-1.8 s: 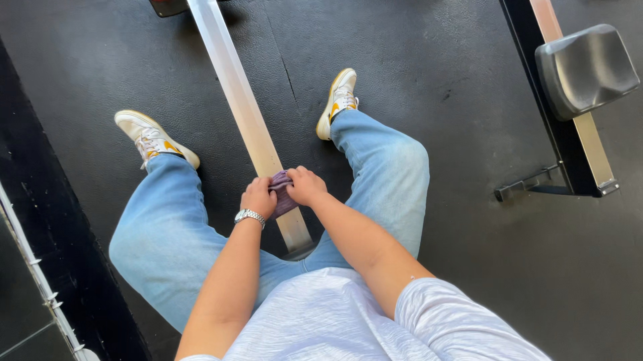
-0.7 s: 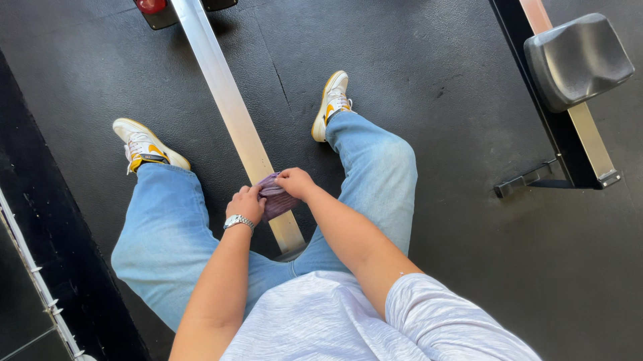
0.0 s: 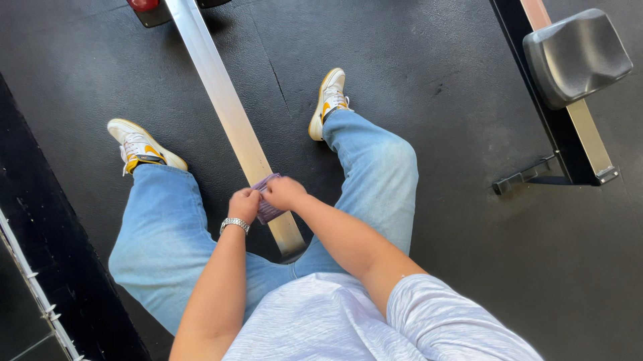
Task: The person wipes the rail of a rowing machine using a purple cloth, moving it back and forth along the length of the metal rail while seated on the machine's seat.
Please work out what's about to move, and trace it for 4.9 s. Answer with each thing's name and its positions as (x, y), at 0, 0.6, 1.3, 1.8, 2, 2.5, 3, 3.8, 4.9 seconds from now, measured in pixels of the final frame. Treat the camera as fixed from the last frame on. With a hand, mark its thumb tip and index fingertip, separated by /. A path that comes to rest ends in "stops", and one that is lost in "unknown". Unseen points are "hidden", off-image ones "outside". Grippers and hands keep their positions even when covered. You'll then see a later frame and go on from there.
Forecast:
purple cloth: (268, 199) (261, 187) (251, 159) (229, 111) (223, 93) (205, 54) (184, 22) outside outside
left hand: (258, 193)/(260, 198) (265, 210)/(262, 198) (264, 193)/(251, 166) (245, 148)/(232, 123) (236, 130)/(226, 106) (219, 85)/(209, 70) (193, 49)/(191, 37) outside outside
right hand: (266, 191)/(272, 194) (269, 202)/(265, 191) (271, 184)/(253, 163) (246, 131)/(232, 115) (236, 112)/(226, 97) (216, 68)/(209, 62) (203, 44)/(190, 30) outside outside

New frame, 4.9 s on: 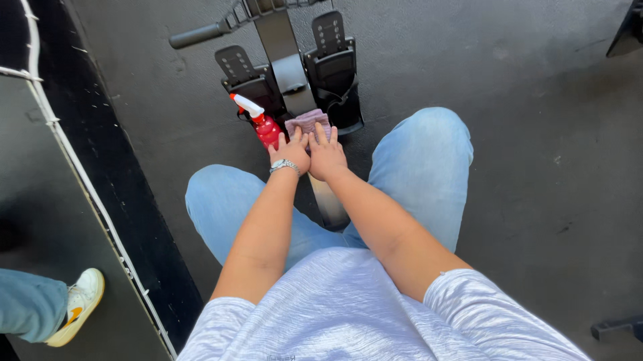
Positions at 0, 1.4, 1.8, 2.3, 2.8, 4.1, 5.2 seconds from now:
purple cloth: (308, 127) (341, 221) (350, 255) (357, 285) (366, 320) (376, 343) (361, 297)
left hand: (301, 155)/(306, 135) (343, 242)/(338, 222) (349, 268)/(345, 251) (357, 302)/(353, 283) (365, 341)/(361, 319) (376, 345)/(374, 336) (358, 305)/(355, 297)
right hand: (316, 158)/(312, 134) (354, 248)/(352, 241) (360, 283)/(360, 275) (367, 316)/(365, 307) (377, 347)/(371, 334) outside/(379, 360) (368, 311)/(363, 305)

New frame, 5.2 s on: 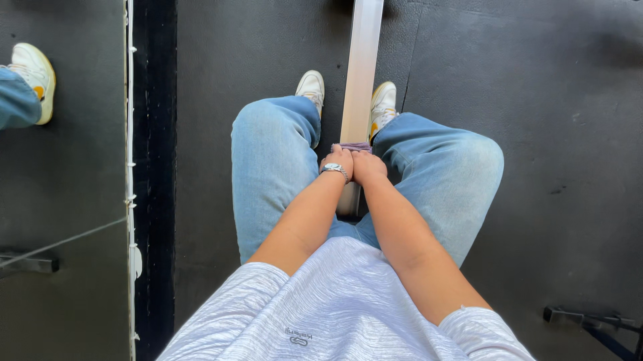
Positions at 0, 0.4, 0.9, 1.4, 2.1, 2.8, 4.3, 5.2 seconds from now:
purple cloth: (353, 149) (354, 114) (362, 79) (366, 51) (365, 16) outside outside outside
left hand: (346, 158)/(344, 157) (347, 120)/(344, 122) (351, 86)/(349, 90) (355, 58)/(354, 64) (356, 29)/(358, 18) (356, 7)/outside outside outside
right hand: (356, 160)/(352, 160) (357, 123)/(352, 125) (362, 87)/(357, 92) (369, 55)/(366, 60) (366, 55)/(365, 29) (372, 15)/outside outside outside

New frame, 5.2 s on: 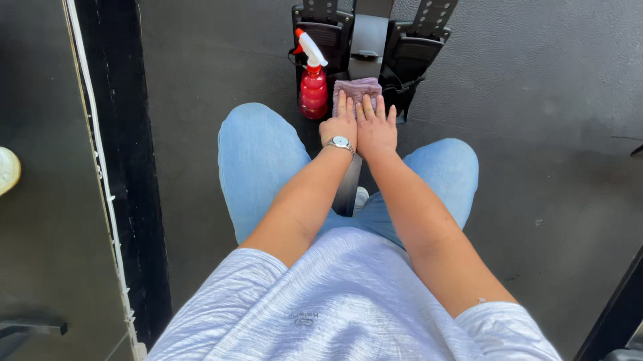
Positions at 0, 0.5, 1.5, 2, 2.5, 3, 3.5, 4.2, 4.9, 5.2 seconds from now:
purple cloth: (358, 96) (361, 88) (347, 197) (346, 218) (352, 197) (344, 201) (337, 203) (341, 203) (340, 228) (341, 237)
left hand: (346, 121)/(350, 97) (343, 115)/(352, 93) (328, 225)/(336, 202) (332, 236)/(336, 211) (346, 197)/(342, 175) (341, 197)/(343, 193) (336, 196)/(313, 191) (333, 201)/(335, 190) (330, 232)/(338, 212) (329, 241)/(339, 222)
right hand: (364, 125)/(358, 103) (357, 119)/(361, 94) (340, 235)/(346, 211) (352, 236)/(356, 214) (362, 199)/(369, 183) (353, 189)/(357, 184) (347, 188)/(354, 183) (344, 201)/(351, 193) (348, 232)/(352, 218) (349, 239)/(350, 226)

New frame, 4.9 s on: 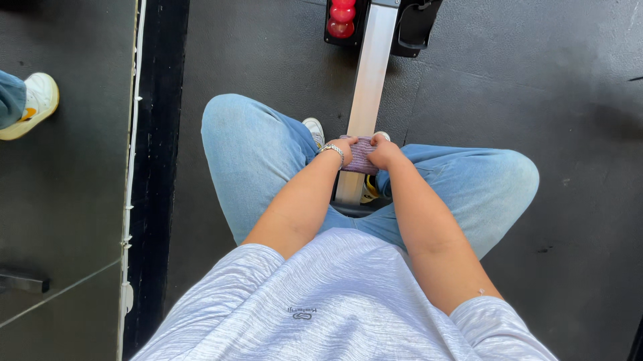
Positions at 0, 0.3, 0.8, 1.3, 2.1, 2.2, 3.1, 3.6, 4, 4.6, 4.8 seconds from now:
purple cloth: (360, 154) (359, 167) (357, 198) (355, 218) (341, 288) (338, 297) (340, 304) (336, 300) (337, 283) (344, 238) (353, 229)
left hand: (349, 156)/(357, 139) (347, 168)/(358, 153) (347, 192)/(356, 184) (348, 219)/(349, 210) (338, 280)/(334, 272) (337, 288)/(333, 279) (332, 290)/(328, 285) (327, 311)/(317, 292) (329, 284)/(320, 273) (333, 230)/(325, 224) (339, 221)/(332, 214)
right hand: (368, 156)/(372, 145) (368, 168)/(369, 158) (367, 192)/(364, 188) (365, 214)/(363, 205) (354, 275)/(352, 274) (353, 285)/(350, 284) (344, 300)/(349, 291) (340, 297)/(352, 287) (347, 279)/(350, 275) (356, 224)/(363, 222) (362, 214)/(368, 211)

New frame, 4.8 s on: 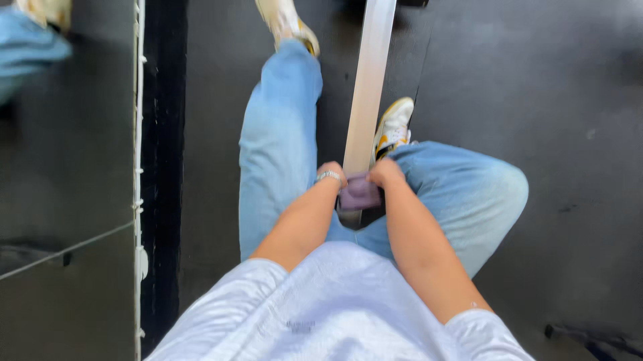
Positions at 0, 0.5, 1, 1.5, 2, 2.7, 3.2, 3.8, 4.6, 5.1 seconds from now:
purple cloth: (359, 192) (364, 127) (370, 76) (382, 9) outside outside (379, 47) (371, 126) (356, 185) (353, 232)
left hand: (344, 182)/(337, 177) (342, 110)/(341, 113) (357, 57)/(350, 60) outside outside outside (364, 32)/(360, 36) (354, 111)/(353, 116) (341, 177)/(342, 171) (340, 220)/(337, 214)
right hand: (367, 174)/(374, 173) (376, 122)/(382, 121) (382, 67)/(387, 68) outside outside outside (395, 34)/(400, 39) (379, 120)/(389, 114) (372, 180)/(377, 176) (362, 226)/(369, 220)

